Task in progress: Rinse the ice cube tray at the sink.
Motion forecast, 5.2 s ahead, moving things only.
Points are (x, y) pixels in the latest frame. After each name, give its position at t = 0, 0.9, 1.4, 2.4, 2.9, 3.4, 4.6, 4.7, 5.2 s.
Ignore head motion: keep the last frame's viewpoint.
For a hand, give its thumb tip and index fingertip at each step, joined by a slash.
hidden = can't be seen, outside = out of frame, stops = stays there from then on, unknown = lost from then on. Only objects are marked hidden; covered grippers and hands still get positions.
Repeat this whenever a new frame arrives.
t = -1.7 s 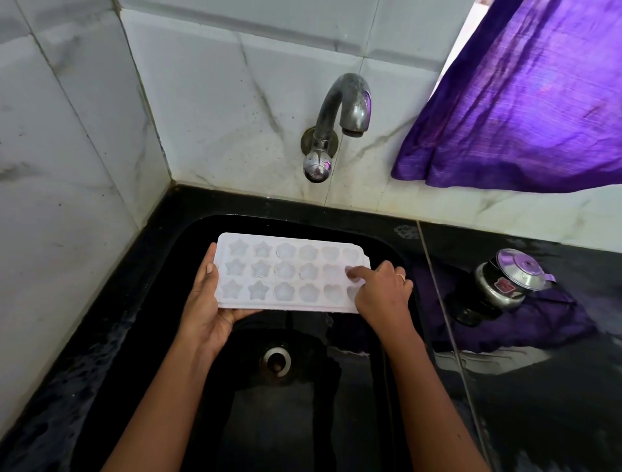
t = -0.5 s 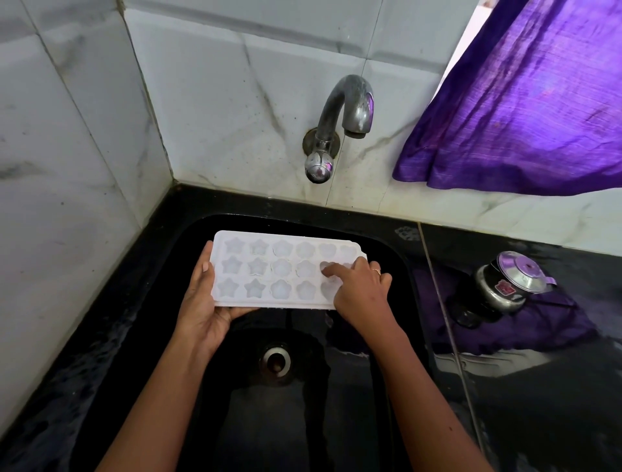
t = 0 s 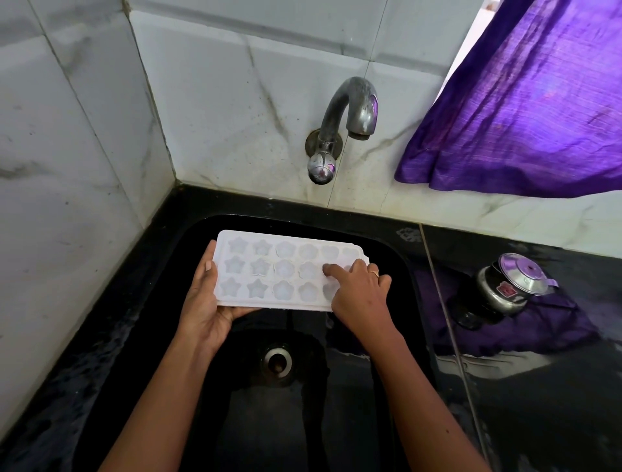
white ice cube tray: (293, 272) (297, 273) (295, 272) (301, 274) (304, 275) (306, 274) (303, 275) (302, 273) (291, 270)
left hand: (213, 256)/(218, 240) (217, 259)/(222, 242) (216, 257)/(221, 240) (221, 259)/(225, 242) (226, 260)/(231, 242) (228, 258)/(232, 240) (223, 260)/(227, 239) (221, 260)/(225, 240) (209, 256)/(214, 239)
right hand: (346, 283)/(323, 259) (332, 284)/(306, 263) (330, 282)/(305, 261) (310, 282)/(284, 261) (295, 277)/(270, 255) (295, 275)/(267, 260) (261, 276)/(238, 254) (257, 279)/(234, 255) (359, 289)/(327, 261)

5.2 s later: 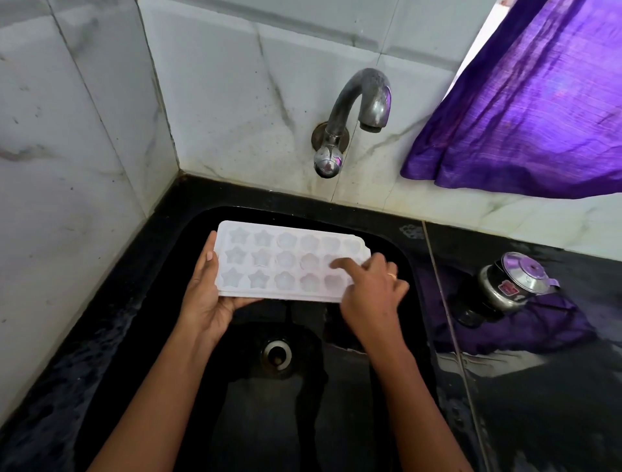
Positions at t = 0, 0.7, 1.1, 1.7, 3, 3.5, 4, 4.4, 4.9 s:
right hand: (363, 283)/(332, 255) (377, 307)/(349, 275) (371, 307)/(345, 271) (356, 302)/(326, 272) (337, 306)/(305, 275) (339, 304)/(309, 276) (336, 297)/(304, 267) (319, 305)/(285, 276) (317, 306)/(285, 274)

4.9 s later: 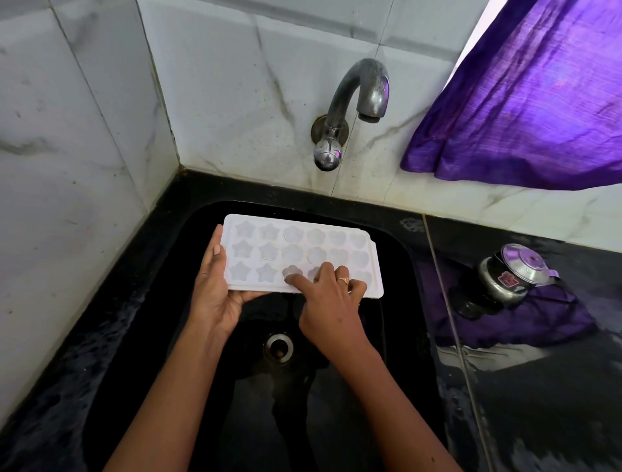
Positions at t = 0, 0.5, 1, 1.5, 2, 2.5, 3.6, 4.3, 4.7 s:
white ice cube tray: (302, 256) (308, 261) (311, 262) (308, 261) (309, 265) (305, 266) (310, 274) (332, 286) (432, 333)
left hand: (222, 241)/(226, 224) (228, 246)/(231, 228) (231, 247)/(235, 228) (230, 247)/(232, 229) (230, 252)/(233, 233) (227, 252)/(232, 237) (234, 273)/(237, 260) (249, 285)/(255, 278) (346, 316)/(347, 294)
right hand: (317, 297)/(286, 266) (298, 291)/(267, 263) (295, 291)/(270, 265) (294, 291)/(268, 258) (271, 294)/(244, 267) (296, 272)/(279, 247) (379, 293)/(384, 279) (406, 305)/(411, 291) (496, 343)/(493, 324)

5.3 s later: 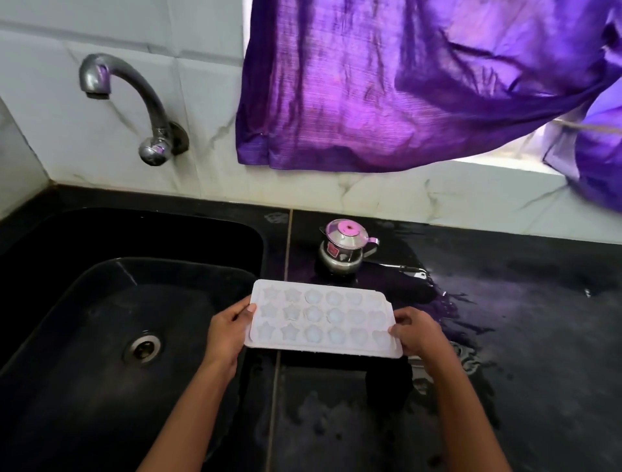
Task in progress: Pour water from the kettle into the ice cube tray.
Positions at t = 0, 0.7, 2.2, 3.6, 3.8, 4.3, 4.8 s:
small steel kettle with lid: (344, 245) (344, 245) (381, 241) (432, 300) (430, 300) (431, 299) (424, 294)
left hand: (255, 306)/(259, 295) (255, 291)/(248, 284) (361, 221)/(351, 208) (312, 351)/(261, 278) stops
right hand: (393, 330)/(387, 319) (399, 304)/(401, 298) (424, 228)/(415, 232) (470, 279)/(470, 283) (468, 278)/(467, 283) (470, 277)/(468, 281) (464, 276)/(458, 281)

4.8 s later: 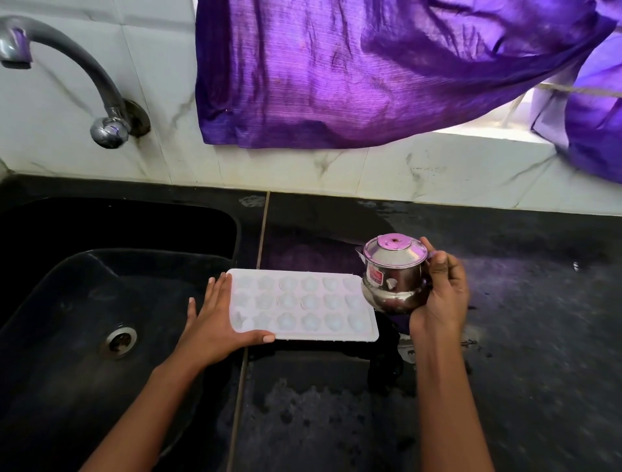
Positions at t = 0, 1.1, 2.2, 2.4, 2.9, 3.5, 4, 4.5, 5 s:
small steel kettle with lid: (396, 272) (380, 275) (362, 277) (360, 279) (360, 278) (352, 274) (335, 276) stops
right hand: (435, 252)/(430, 258) (415, 243)/(414, 247) (393, 240)/(391, 249) (387, 242)/(388, 250) (384, 243)/(386, 250) (386, 244)/(382, 247) (363, 242)/(365, 247) (357, 240)/(360, 249) (363, 240)/(365, 245)

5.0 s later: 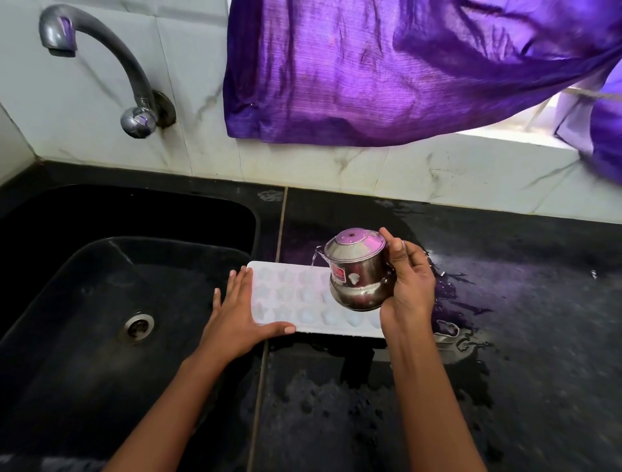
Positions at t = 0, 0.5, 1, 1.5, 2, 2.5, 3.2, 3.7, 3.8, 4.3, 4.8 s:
small steel kettle with lid: (359, 270) (349, 269) (336, 266) (333, 266) (332, 264) (319, 262) (309, 261) (308, 260) (311, 259) (375, 265) (428, 295)
right hand: (393, 237)/(392, 242) (382, 239)/(381, 241) (362, 232)/(365, 237) (355, 229)/(360, 235) (360, 229)/(364, 235) (351, 228)/(350, 234) (326, 224)/(333, 231) (335, 224)/(335, 231) (342, 225)/(340, 231) (415, 232)/(410, 237) (468, 262)/(463, 266)

